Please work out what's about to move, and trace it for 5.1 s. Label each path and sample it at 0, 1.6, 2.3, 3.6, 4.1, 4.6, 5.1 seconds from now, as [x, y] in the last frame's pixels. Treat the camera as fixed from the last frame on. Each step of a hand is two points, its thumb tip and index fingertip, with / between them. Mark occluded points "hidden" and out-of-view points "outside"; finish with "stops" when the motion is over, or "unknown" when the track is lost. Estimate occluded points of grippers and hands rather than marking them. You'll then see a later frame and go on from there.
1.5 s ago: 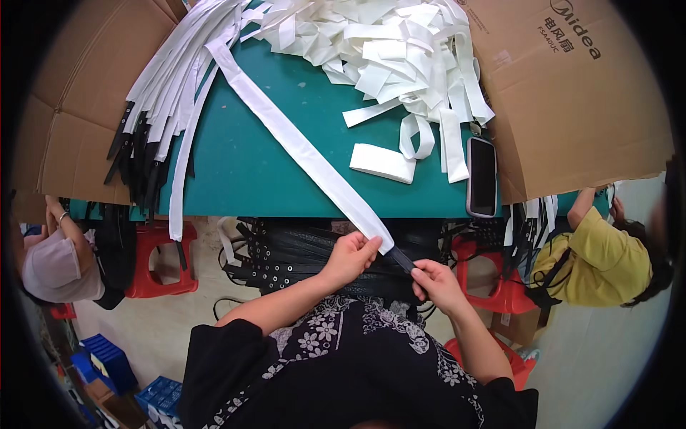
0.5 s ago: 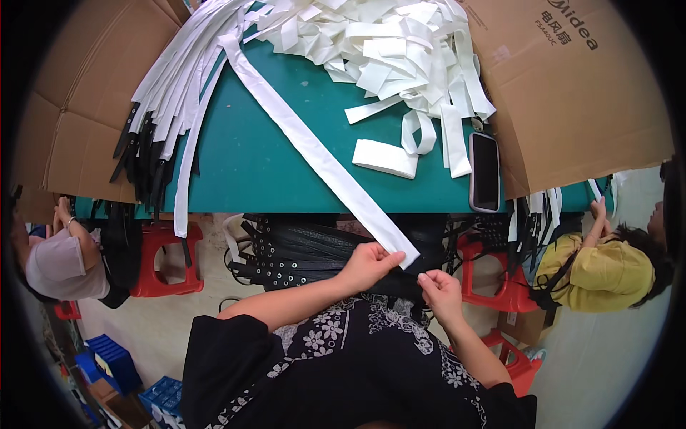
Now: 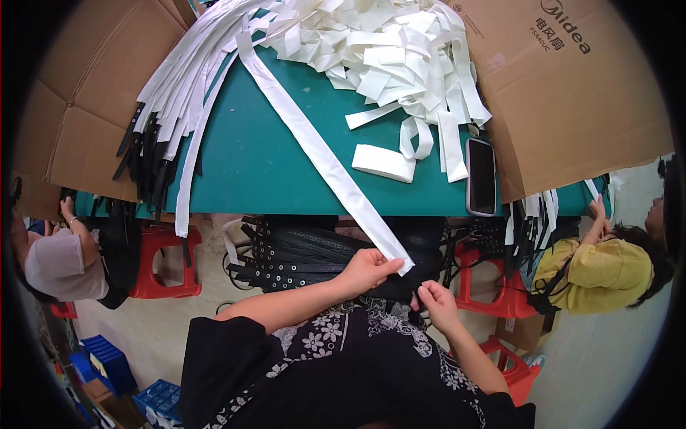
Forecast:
white fabric sleeve: [322, 157] [177, 89] [186, 32] [184, 37] [184, 37] hidden hidden
black belt with eyelets: [414, 279] outside outside outside hidden hidden hidden
white fabric sleeve: hidden hidden hidden [276, 124] [216, 129] [179, 140] [167, 151]
bundle of black belts: [319, 253] [319, 253] [319, 253] [319, 253] [319, 253] [331, 259] [336, 259]
left hand: [403, 263]/[404, 269] [156, 207]/[164, 213] [160, 98]/[157, 95] [219, 305]/[221, 302] [247, 187]/[252, 194] [250, 155]/[257, 157] [243, 154]/[251, 154]
right hand: [420, 288]/[414, 294] outside [309, 1]/[322, 1] outside [232, 24]/[238, 27] [330, 237]/[333, 225] [309, 295]/[304, 276]

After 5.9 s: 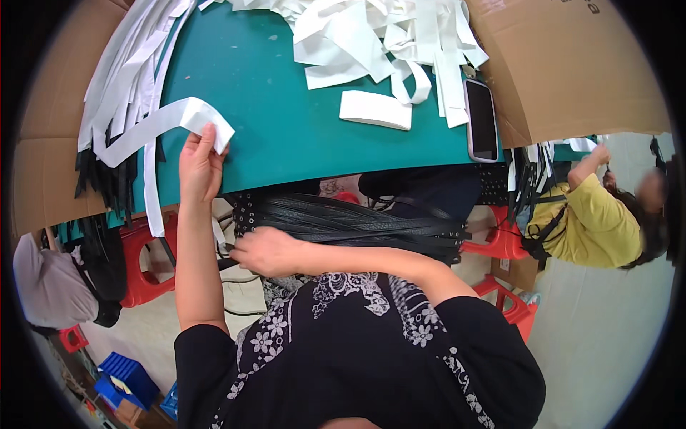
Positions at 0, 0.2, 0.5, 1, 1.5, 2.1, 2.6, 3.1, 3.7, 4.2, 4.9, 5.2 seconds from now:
white fabric sleeve: [129, 142] [132, 141] [120, 149] [129, 158] [144, 163] [151, 161] [156, 160] [183, 161] [173, 213] [160, 226] [159, 241] [183, 254]
bundle of black belts: [348, 225] [352, 227] [343, 221] [331, 224] [344, 223] [341, 222] [344, 228] [344, 228] [344, 228] [334, 221] [322, 230] [325, 227]
left hand: [207, 125]/[213, 121] [203, 125]/[208, 119] [200, 126]/[207, 120] [211, 120]/[220, 115] [210, 122]/[219, 116] [224, 123]/[228, 117] [242, 130]/[245, 136] [255, 138]/[258, 140] [281, 181]/[284, 182] [268, 171]/[266, 168] [248, 203]/[247, 198] [272, 209]/[270, 201]
right hand: [248, 268]/[242, 255] [282, 245]/[287, 237] [248, 279]/[250, 270] [354, 247]/[359, 221] [256, 257]/[254, 235] [289, 222]/[293, 211] [322, 183]/[322, 189] [605, 195]/[596, 196] [543, 190]/[534, 190] [349, 217]/[348, 208] [348, 218]/[343, 212] [349, 217]/[331, 200]

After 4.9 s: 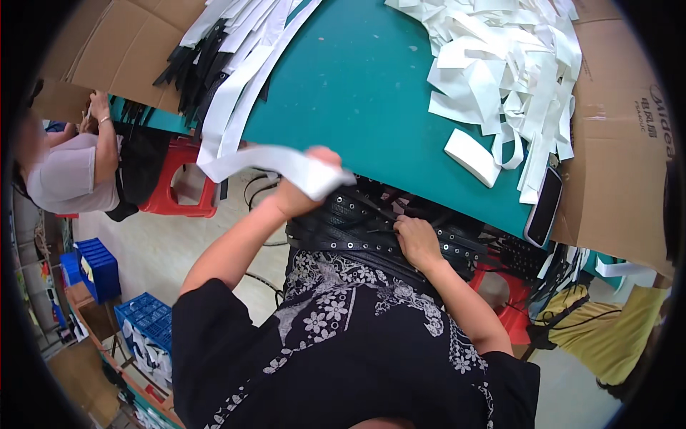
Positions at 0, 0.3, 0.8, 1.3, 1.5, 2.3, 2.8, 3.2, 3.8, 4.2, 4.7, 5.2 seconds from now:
white fabric sleeve: [223, 167] [236, 191] [223, 189] [245, 195] [261, 196] [243, 188] [256, 183] [261, 183] [261, 182] [266, 182] [266, 177] [267, 184]
black belt with eyelets: hidden hidden hidden [430, 251] [431, 261] [520, 252] [391, 224] [389, 223] [387, 221] [388, 214] [408, 231] [417, 238]
bundle of black belts: [370, 234] [374, 232] [376, 235] [408, 251] [416, 258] [404, 249] stops
left hand: [326, 178]/[328, 174] [340, 194]/[343, 186] [329, 180]/[331, 176] [344, 207]/[347, 206] [362, 219]/[368, 215] [378, 208]/[377, 205] [383, 174]/[378, 185] [380, 174]/[377, 183] [377, 174]/[376, 182] [381, 182]/[379, 187] [394, 212]/[392, 212] [403, 216]/[400, 215]
right hand: [400, 235]/[399, 228] [402, 234]/[395, 212] [367, 203]/[373, 183] [466, 271]/[471, 263] [499, 312]/[505, 304] [538, 250]/[505, 263] [399, 233]/[395, 229] [398, 233]/[392, 235] [394, 229]/[388, 233] [395, 219]/[390, 224] [414, 247]/[418, 234] [425, 252]/[429, 260]

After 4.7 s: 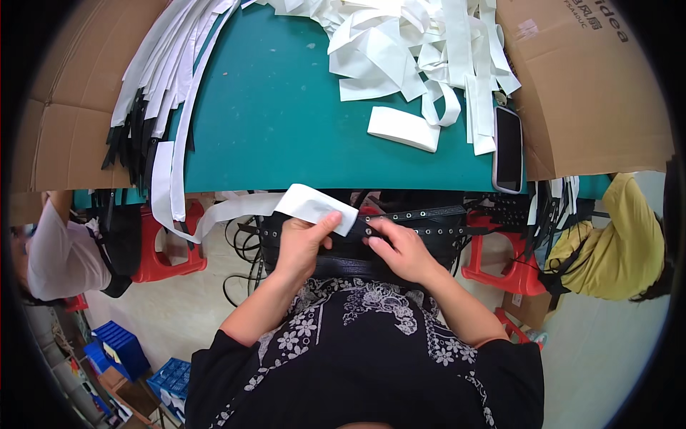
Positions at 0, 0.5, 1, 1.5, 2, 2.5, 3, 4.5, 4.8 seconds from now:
white fabric sleeve: [206, 223] [207, 229] [217, 212] [217, 213] [224, 206] [321, 101] [267, 58] [226, 90] [229, 103]
black belt with eyelets: [362, 227] [373, 231] [396, 249] [392, 246] [414, 228] [508, 281] [367, 169] [345, 175] [342, 181]
left hand: [337, 215]/[337, 215] [344, 216]/[344, 215] [406, 263]/[395, 231] [291, 182]/[313, 182] [339, 193]/[351, 176] [206, 23]/[223, 22] [223, 6]/[208, 19] [299, 141]/[323, 140] [316, 166]/[324, 190]
right hand: [374, 242]/[374, 227] [385, 244]/[394, 250] [389, 239]/[389, 231] [389, 258]/[392, 234] [410, 217]/[391, 216] [508, 245]/[500, 246] [358, 159]/[356, 162] [358, 198]/[367, 163] [348, 193]/[356, 160]

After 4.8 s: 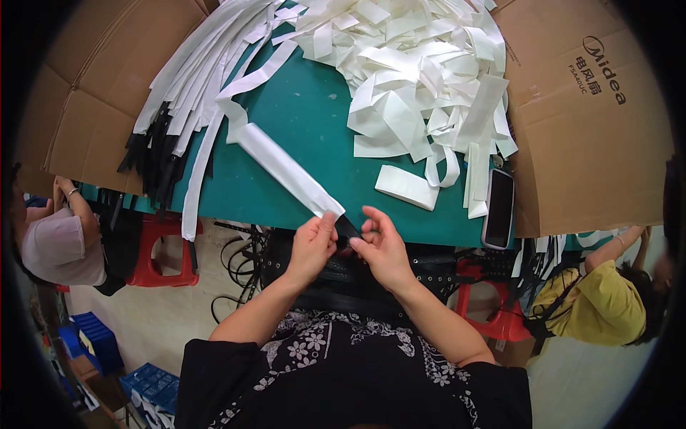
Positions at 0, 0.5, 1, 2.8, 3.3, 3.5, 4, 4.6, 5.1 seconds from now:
white fabric sleeve: [255, 142] [237, 149] [308, 179] [289, 201] [298, 177] [320, 121] [318, 120] [324, 113] [318, 120]
black belt with eyelets: [347, 228] [346, 232] [411, 299] [440, 322] [428, 329] [404, 285] [392, 256] [379, 244] [380, 247]
left hand: [327, 213]/[331, 234] [324, 224]/[330, 240] [393, 287]/[396, 298] [435, 318]/[437, 316] [408, 255]/[420, 252] [385, 183]/[399, 188] [347, 145]/[366, 148] [354, 162]/[373, 165] [368, 231]/[367, 249]
right hand: [352, 240]/[362, 211] [352, 244]/[361, 210] [418, 310]/[430, 272] [447, 304]/[437, 285] [435, 298]/[433, 301] [411, 274]/[402, 268] [404, 269]/[403, 270] [388, 255]/[386, 263] [385, 252]/[383, 258]

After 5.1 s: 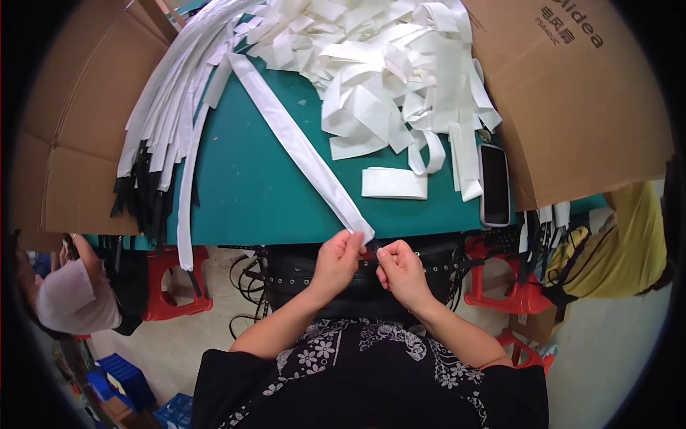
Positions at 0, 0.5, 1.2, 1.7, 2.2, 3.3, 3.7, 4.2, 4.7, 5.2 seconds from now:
white fabric sleeve: [287, 131] [287, 140] [309, 182] [316, 182] [315, 179] [322, 185] [303, 161] [304, 172] [299, 171] [286, 160]
black belt with eyelets: [374, 247] [390, 270] [419, 297] [427, 308] [437, 300] [460, 308] [418, 277] [402, 274] [388, 270] [393, 275]
left hand: [359, 233]/[361, 251] [374, 255]/[376, 270] [409, 299]/[409, 308] [418, 304]/[410, 315] [428, 295]/[420, 306] [242, 106]/[258, 102] [185, 67]/[177, 77] [380, 263]/[382, 277] [373, 260]/[377, 280] [375, 261]/[376, 280]
right hand: [380, 251]/[380, 257] [400, 286]/[394, 281] [412, 286]/[409, 287] [428, 287]/[414, 291] [449, 312]/[445, 321] [459, 298]/[462, 302] [418, 284]/[422, 286] [406, 280]/[408, 286] [394, 277]/[402, 259] [409, 290]/[409, 300]

